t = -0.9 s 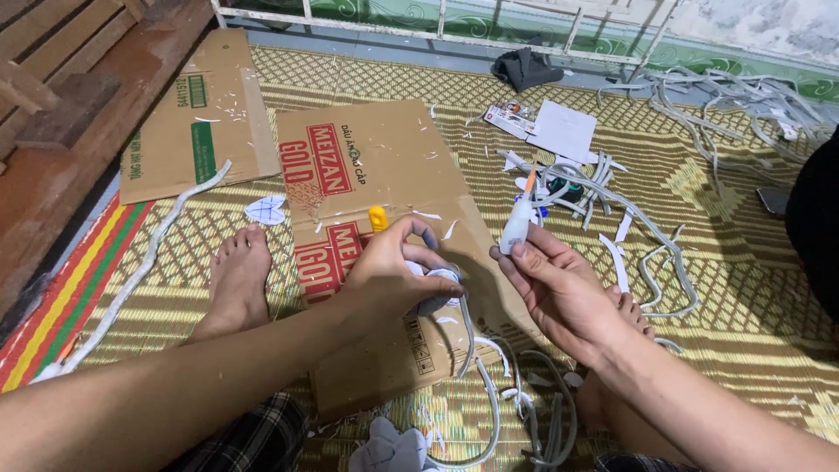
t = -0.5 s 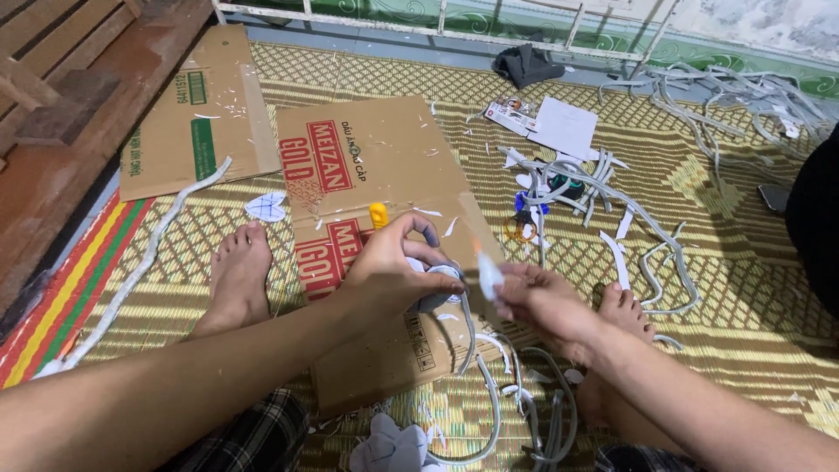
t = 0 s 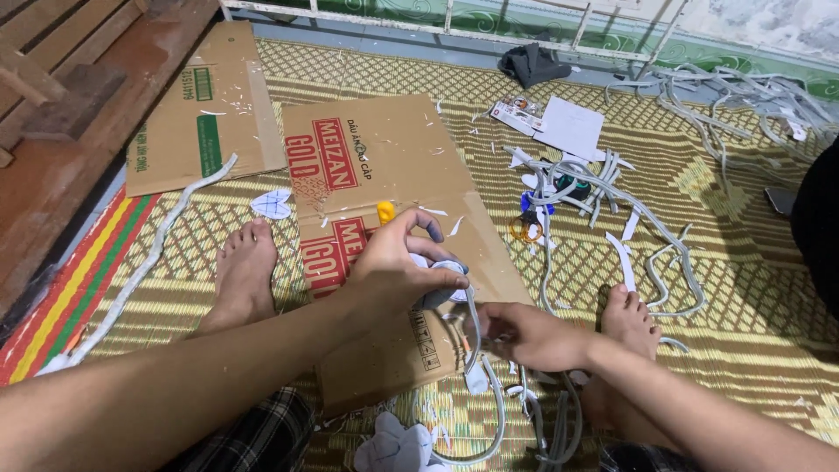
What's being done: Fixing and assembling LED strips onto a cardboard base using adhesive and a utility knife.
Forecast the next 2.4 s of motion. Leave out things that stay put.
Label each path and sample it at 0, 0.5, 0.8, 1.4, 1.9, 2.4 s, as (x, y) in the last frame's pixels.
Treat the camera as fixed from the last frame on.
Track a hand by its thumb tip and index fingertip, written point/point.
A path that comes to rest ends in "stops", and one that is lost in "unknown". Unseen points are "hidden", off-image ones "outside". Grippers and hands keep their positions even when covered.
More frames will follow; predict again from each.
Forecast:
gray flexible LED strip: (476, 333) (479, 328) (491, 339) (465, 349) (450, 344) (455, 343)
left hand: (464, 280)/(438, 239) (464, 283)/(447, 242) (461, 276)/(457, 255) (458, 261)/(461, 229) (458, 252)/(444, 224) (453, 249)/(435, 223)
right hand: (489, 355)/(472, 337) (469, 322)/(458, 295) (475, 317)/(470, 292) (472, 297)/(458, 298) (469, 297)/(456, 306) (473, 291)/(461, 304)

